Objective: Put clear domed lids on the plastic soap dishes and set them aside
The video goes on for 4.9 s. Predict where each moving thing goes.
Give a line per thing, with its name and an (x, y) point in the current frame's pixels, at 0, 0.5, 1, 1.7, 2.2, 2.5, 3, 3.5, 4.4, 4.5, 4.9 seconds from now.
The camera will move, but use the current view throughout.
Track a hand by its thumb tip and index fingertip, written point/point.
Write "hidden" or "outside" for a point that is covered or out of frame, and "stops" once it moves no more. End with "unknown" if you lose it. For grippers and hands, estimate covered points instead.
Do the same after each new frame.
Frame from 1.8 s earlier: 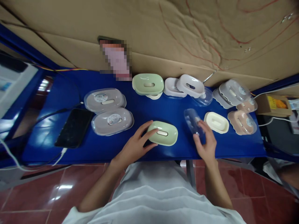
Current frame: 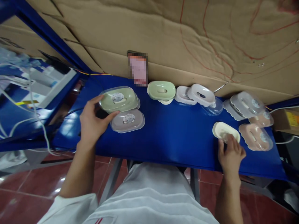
cream soap dish base: (226, 133) (180, 124) (168, 133) hidden hidden hidden hidden hidden hidden hidden hidden
lilac slotted soap dish tray: (201, 95) (201, 95) (179, 123) (164, 133) (165, 132) (164, 132) (169, 132) (168, 133) (164, 134) (153, 133) (121, 123)
lilac slotted soap dish tray: (185, 95) (185, 95) (185, 95) (187, 94) (194, 108) (190, 98) stops
clear domed lid: hidden hidden hidden hidden (180, 109) (182, 109) (169, 131) (168, 132) (164, 133) (153, 131) (120, 122)
left hand: (120, 112)/(100, 96) (151, 133)/(154, 123) (158, 140)/(167, 134) (156, 143)/(159, 137) (157, 141)/(160, 137) (155, 143)/(159, 137) (161, 142)/(160, 123) (161, 142)/(162, 126) (155, 144)/(154, 129) (145, 144)/(139, 130) (122, 137)/(103, 121)
right hand: (218, 140)/(225, 132) (194, 119)/(193, 108) (181, 136)/(177, 129) (184, 104)/(183, 94) (191, 118)/(191, 109) (182, 118)/(182, 107) (177, 142)/(170, 133) (177, 144)/(164, 141) (183, 138)/(178, 127) (195, 125)/(196, 112) (205, 115)/(210, 105)

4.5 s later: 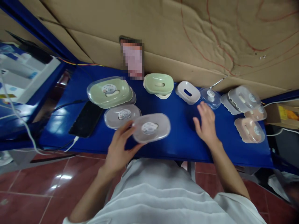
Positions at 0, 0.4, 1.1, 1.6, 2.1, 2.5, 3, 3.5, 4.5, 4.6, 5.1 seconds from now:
lilac slotted soap dish tray: (151, 129) (116, 120) (116, 116) stops
lilac slotted soap dish tray: (188, 93) (188, 93) (188, 93) (188, 93) (188, 93) (186, 91) (165, 128) (165, 129) (167, 132) stops
clear domed lid: (150, 128) (115, 119) (114, 115) stops
green slotted soap dish tray: (159, 83) (159, 83) (163, 89) (192, 115) stops
cream soap dish base: hidden hidden (155, 82) (155, 82) (173, 108) (166, 130) (164, 138) hidden hidden hidden hidden
clear domed lid: (210, 98) (210, 100) (210, 103) (210, 103) (210, 103) (210, 103) (210, 103) (209, 102) (167, 130) stops
left hand: (143, 140)/(136, 126) (118, 134)/(95, 118) (138, 143)/(140, 140) (165, 110)/(175, 96) (170, 121)/(178, 115) (157, 141)/(163, 132) (154, 139)/(160, 132) (156, 141)/(159, 134) (160, 140)/(162, 121) (160, 140)/(162, 121) (160, 141)/(164, 126)
right hand: (193, 120)/(195, 107) (203, 110)/(208, 100) (168, 102)/(167, 97) (193, 127)/(194, 118) (193, 105)/(192, 98) (188, 97)/(185, 96) (167, 142)/(161, 133) (205, 112)/(207, 101) (171, 144)/(168, 131) (171, 144)/(169, 131) (173, 141)/(172, 125)

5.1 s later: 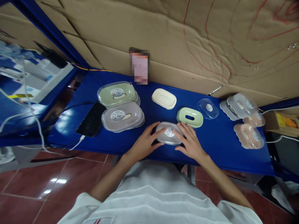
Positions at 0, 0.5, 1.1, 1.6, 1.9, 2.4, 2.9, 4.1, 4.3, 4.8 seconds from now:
lilac slotted soap dish tray: (169, 134) (162, 133) (164, 116) (173, 93) stops
green slotted soap dish tray: (190, 118) (190, 118) (190, 118) (190, 118) (200, 129) (169, 128) (167, 126) stops
cream soap dish base: (164, 98) (164, 98) (189, 116) (180, 122) (169, 131) hidden hidden hidden hidden hidden
clear domed lid: (169, 133) (162, 132) (163, 113) (174, 90) stops
clear domed lid: (208, 108) (208, 108) (208, 108) (208, 108) (208, 108) (208, 108) (208, 108) (186, 115) (168, 129) (169, 129)
left hand: (161, 143)/(165, 128) (157, 144)/(160, 138) (161, 126)/(164, 117) (178, 121)/(181, 106) (161, 142)/(169, 136) (162, 137)/(168, 129) (161, 136)/(164, 127) (161, 141)/(161, 121) (162, 140)/(159, 117) (161, 138)/(162, 120)
right hand: (174, 143)/(174, 128) (170, 114)/(170, 102) (193, 129)/(191, 123) (185, 139)/(183, 129) (200, 139)/(198, 129) (170, 141)/(165, 131) (190, 124)/(192, 113) (185, 127)/(190, 115) (174, 139)/(170, 126) (171, 144)/(169, 130)

